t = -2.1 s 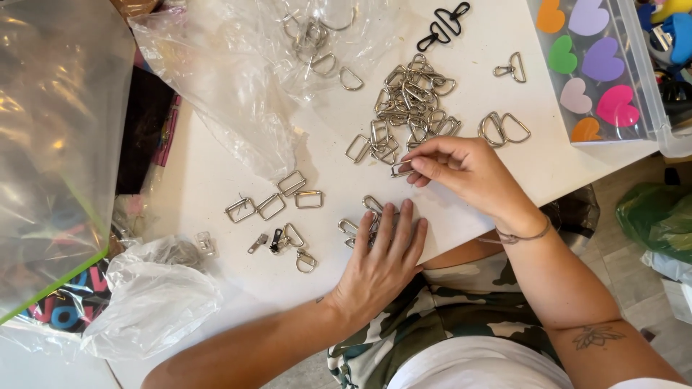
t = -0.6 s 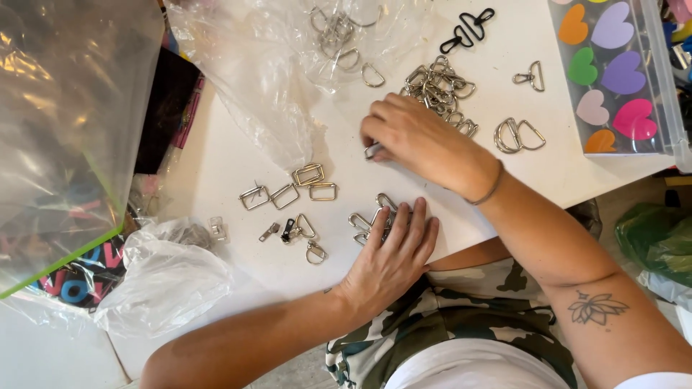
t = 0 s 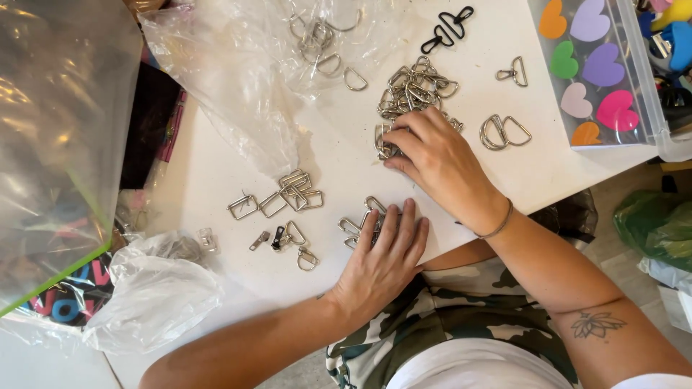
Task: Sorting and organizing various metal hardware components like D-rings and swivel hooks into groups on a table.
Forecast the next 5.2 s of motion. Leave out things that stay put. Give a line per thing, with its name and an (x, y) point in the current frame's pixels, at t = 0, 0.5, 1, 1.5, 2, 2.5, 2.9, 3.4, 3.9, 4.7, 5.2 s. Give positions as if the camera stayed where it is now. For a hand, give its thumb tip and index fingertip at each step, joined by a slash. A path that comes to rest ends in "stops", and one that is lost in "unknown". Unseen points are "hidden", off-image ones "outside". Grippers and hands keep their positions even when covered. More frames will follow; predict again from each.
silver rectangular ring: hidden hidden hidden (391, 152) (399, 157) (374, 147) (335, 182) (330, 184) stops
silver D-ring: hidden hidden hidden (371, 159) (348, 109) (334, 78) stops
silver D-ring: hidden hidden hidden (403, 158) (403, 160) (404, 163) (403, 158) (341, 97) stops
silver D-ring: hidden hidden hidden hidden hidden hidden hidden hidden (436, 170) (338, 106) (339, 109)
left hand: (416, 252)/(424, 220) (414, 250)/(423, 219) (446, 266)/(429, 205) (381, 201)/(372, 177) (374, 161)/(357, 119) (354, 165)/(360, 150) (321, 179)/(330, 163) (320, 182)/(336, 167) (403, 200)/(417, 181) (392, 162)/(375, 119) (410, 179)/(389, 139)
right hand: (389, 160)/(387, 137) (378, 151)/(386, 147) (403, 171)/(398, 148) (411, 179)/(408, 160) (414, 188)/(404, 177) (415, 186)/(417, 168) (417, 181)/(419, 165) (430, 136)/(420, 108) (454, 174)/(445, 163) (446, 158)/(429, 139) (476, 153)/(472, 137)

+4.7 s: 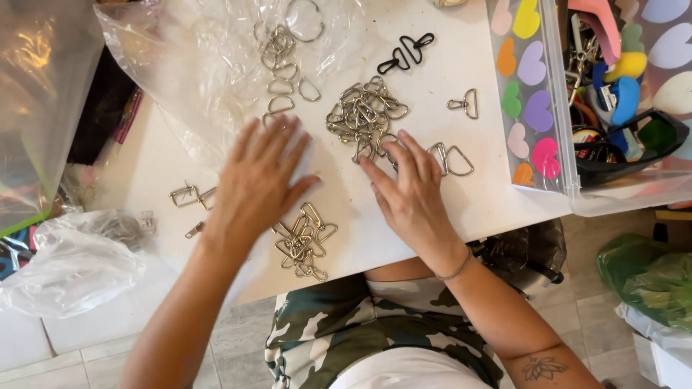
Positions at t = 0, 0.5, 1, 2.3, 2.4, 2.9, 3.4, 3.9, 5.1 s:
silver rectangular loop: hidden (406, 162) (410, 171) hidden hidden (405, 177) stops
silver D-ring: hidden (358, 179) (327, 149) hidden hidden hidden hidden hidden hidden
silver D-ring: hidden hidden hidden (314, 140) (301, 129) (300, 129) (300, 129) (300, 129) hidden
silver swivel hook: hidden hidden hidden hidden hidden (344, 200) (345, 229) stops
silver swivel hook: hidden hidden hidden hidden hidden (372, 154) (343, 200) (348, 202) (348, 202)
left hand: (322, 178)/(310, 135) (334, 197)/(322, 156) (334, 191)/(323, 153) (331, 187)/(308, 151) (315, 169)/(288, 127) (335, 277)/(311, 224) (364, 265)/(321, 204) (364, 250)/(323, 195) (367, 255)/(338, 208)
right hand: (379, 182)/(360, 162) (406, 181)/(403, 166) (397, 186)/(401, 171) (395, 168)/(376, 146) (396, 169)/(376, 146) (361, 234)/(348, 220) (367, 206)/(348, 192) (378, 174)/(363, 164) (301, 141)/(296, 127)

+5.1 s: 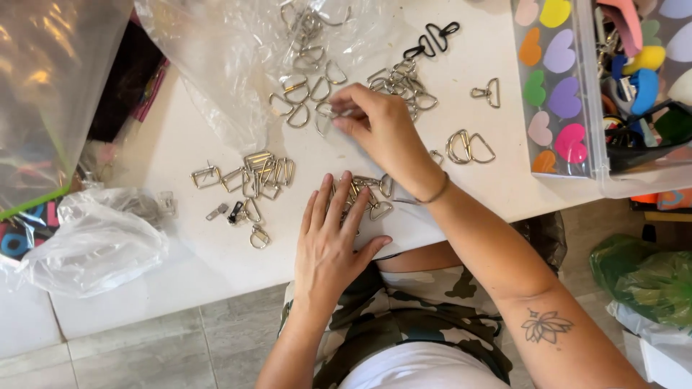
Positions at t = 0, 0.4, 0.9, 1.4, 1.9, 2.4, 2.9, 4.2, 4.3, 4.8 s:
silver swivel hook: hidden (389, 115) (394, 135) (398, 134) (388, 139) (365, 173) hidden hidden hidden hidden
left hand: (394, 237)/(367, 189) (392, 237)/(367, 192) (392, 237)/(338, 176) (390, 236)/(356, 186) (389, 234)/(346, 176) (391, 234)/(354, 186) stops
right hand: (333, 121)/(329, 106) (381, 129)/(386, 103) (392, 141)/(405, 128) (402, 142)/(412, 133) (400, 166)/(391, 160) (396, 173)/(373, 166) (389, 175)/(362, 167) (426, 88)/(432, 69) (431, 78)/(438, 65) (424, 80)/(431, 62)

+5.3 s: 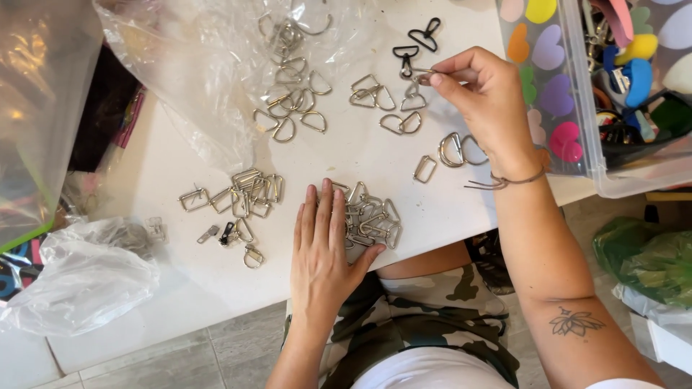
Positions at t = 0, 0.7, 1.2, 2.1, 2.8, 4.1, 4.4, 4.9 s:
silver rectangular loop: (425, 169) (425, 169) (425, 169) (425, 169) (425, 169) (424, 171) (375, 167) (277, 206)
silver swivel hook: (423, 77) (472, 148) hidden hidden hidden hidden hidden hidden
left hand: (385, 243)/(338, 191) (385, 244)/(342, 193) (386, 243)/(340, 192) (384, 243)/(340, 193) (384, 243)/(340, 193) (385, 249)/(341, 196) (386, 249)/(340, 196) (382, 243)/(357, 212)
right hand: (431, 76)/(437, 73) (480, 122)/(471, 108) (407, 136)/(417, 113) (405, 111)/(407, 84) (356, 101)/(339, 84) (433, 164)/(423, 159) (372, 213)/(375, 177) (259, 248)/(274, 211)

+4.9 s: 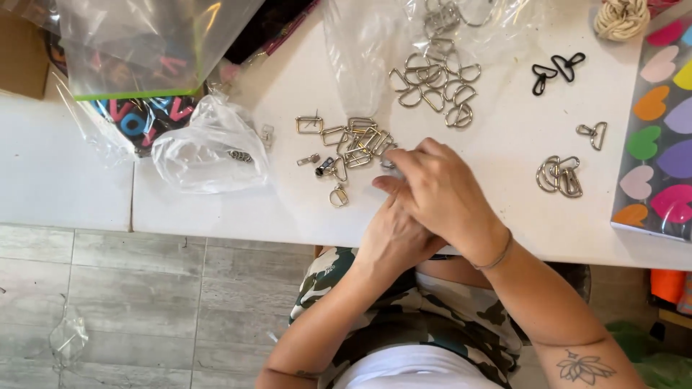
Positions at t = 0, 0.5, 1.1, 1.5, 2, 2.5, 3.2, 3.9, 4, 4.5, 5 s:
left hand: (458, 232)/(448, 195) (422, 214)/(411, 181) (449, 232)/(441, 189) (465, 240)/(442, 164) (474, 248)/(440, 163) (472, 235)/(441, 155) (473, 212)/(465, 156) (491, 227)/(462, 158) (481, 206)/(459, 150) outside outside
right hand: (374, 183)/(389, 160) (409, 171)/(391, 153) (349, 172)/(347, 173) (497, 152)/(484, 156) (470, 180)/(470, 159) (455, 205)/(433, 169) (487, 163)/(461, 159) (543, 179)/(501, 159) (518, 158)/(505, 139) (539, 22)/(524, 1) (396, 109)/(407, 58)

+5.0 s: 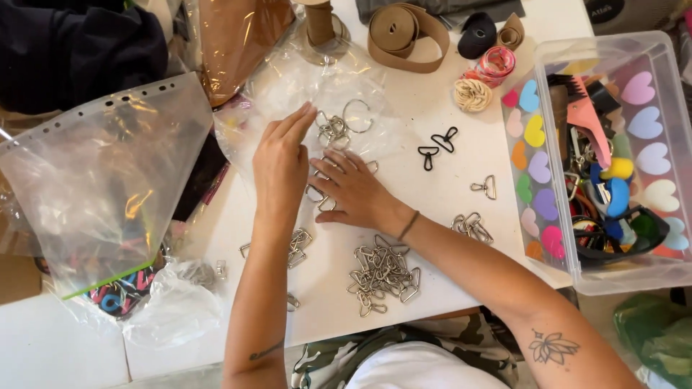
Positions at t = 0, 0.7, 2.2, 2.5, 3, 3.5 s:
left hand: (293, 150)/(315, 113) (304, 156)/(314, 131) (291, 158)/(316, 123) (287, 160)/(312, 122) (289, 159)/(313, 120) (324, 168)/(321, 167)
right hand: (314, 222)/(311, 179) (320, 189)/(332, 188) (364, 201)/(379, 157) (364, 202)/(365, 185) (355, 186)/(356, 178) (391, 156)/(388, 151)

